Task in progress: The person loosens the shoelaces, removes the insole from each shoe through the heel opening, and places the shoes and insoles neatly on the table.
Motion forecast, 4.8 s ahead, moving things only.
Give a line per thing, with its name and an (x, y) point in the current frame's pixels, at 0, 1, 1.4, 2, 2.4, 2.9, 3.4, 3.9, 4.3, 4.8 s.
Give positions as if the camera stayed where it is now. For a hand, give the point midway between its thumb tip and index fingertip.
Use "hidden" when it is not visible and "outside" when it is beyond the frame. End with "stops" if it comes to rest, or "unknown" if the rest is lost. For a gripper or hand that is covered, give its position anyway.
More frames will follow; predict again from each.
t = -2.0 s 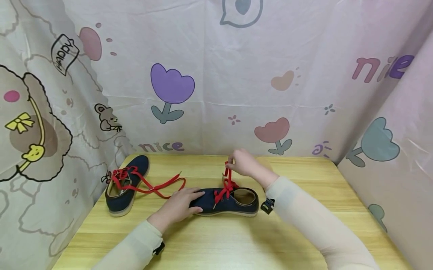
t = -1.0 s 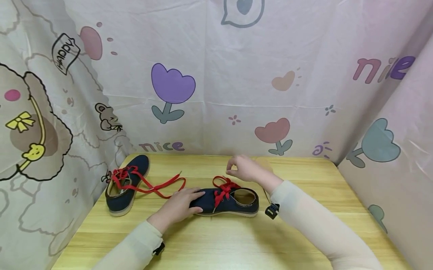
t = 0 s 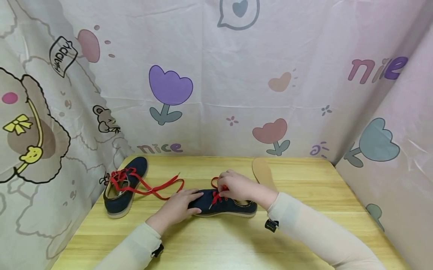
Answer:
red shoelace: (219, 191) (223, 179) (221, 187) (219, 189) (221, 186) (223, 181) (224, 176) (225, 173) (226, 174) (227, 178)
right hand: (216, 197) (217, 148) (214, 167) (219, 189) (219, 181) (220, 158) (221, 135) (221, 125) (222, 125) (220, 139)

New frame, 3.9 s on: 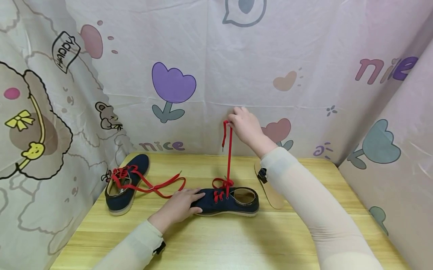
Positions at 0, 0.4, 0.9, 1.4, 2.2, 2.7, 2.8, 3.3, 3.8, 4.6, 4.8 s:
red shoelace: (227, 173) (229, 174) (229, 178) (225, 185) (222, 184) stops
right hand: (224, 124) (226, 124) (223, 138) (221, 152) (224, 186) (224, 196) (224, 196) (227, 196) (231, 201) (220, 195) (217, 196)

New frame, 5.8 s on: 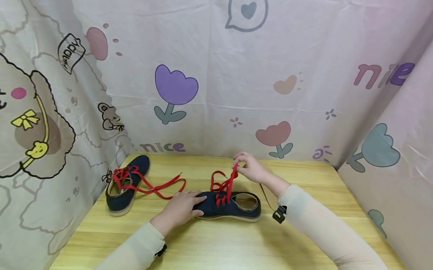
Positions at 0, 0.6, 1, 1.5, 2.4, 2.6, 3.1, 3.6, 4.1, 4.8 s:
red shoelace: (225, 184) (236, 180) (239, 182) (235, 188) (231, 190) (231, 190) (236, 184) (237, 185) (230, 186) (230, 186)
right hand: (229, 169) (251, 143) (257, 149) (254, 170) (236, 191) (238, 191) (244, 171) (249, 149) (240, 165) (242, 182)

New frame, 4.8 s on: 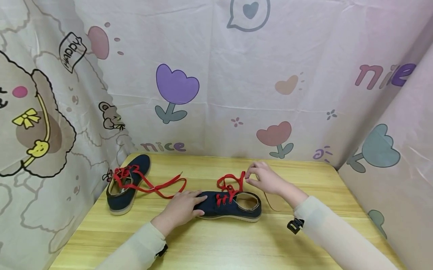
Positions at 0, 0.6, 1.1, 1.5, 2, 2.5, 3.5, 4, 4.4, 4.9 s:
left hand: (201, 207) (201, 207) (201, 206) (202, 202) (201, 198) (200, 195) (205, 185) (208, 178) (207, 178) (212, 175)
right hand: (243, 182) (243, 194) (245, 197) (247, 199) (245, 198) (246, 201) (243, 202) (238, 204) (237, 205) (233, 203)

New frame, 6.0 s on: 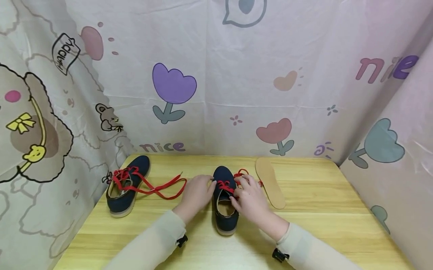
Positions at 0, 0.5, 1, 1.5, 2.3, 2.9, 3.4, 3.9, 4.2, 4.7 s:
left hand: (211, 182) (215, 199) (213, 198) (205, 198) (212, 193) (205, 192) (199, 195) (207, 193) (205, 188) (210, 174)
right hand: (230, 200) (228, 199) (228, 197) (234, 195) (227, 195) (234, 187) (238, 190) (231, 191) (232, 195) (233, 200)

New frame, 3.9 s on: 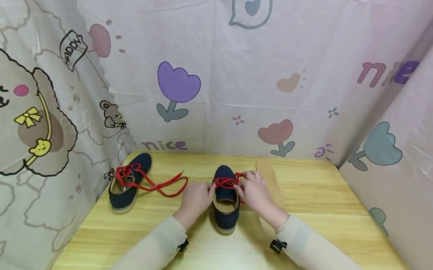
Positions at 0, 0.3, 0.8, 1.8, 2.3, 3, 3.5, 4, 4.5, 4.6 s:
left hand: (209, 191) (206, 187) (212, 173) (214, 174) (208, 176) (206, 174) (204, 172) (204, 177) stops
right hand: (232, 190) (234, 194) (234, 199) (233, 199) (235, 200) (242, 202) (244, 203) (248, 201) (250, 195) (250, 196)

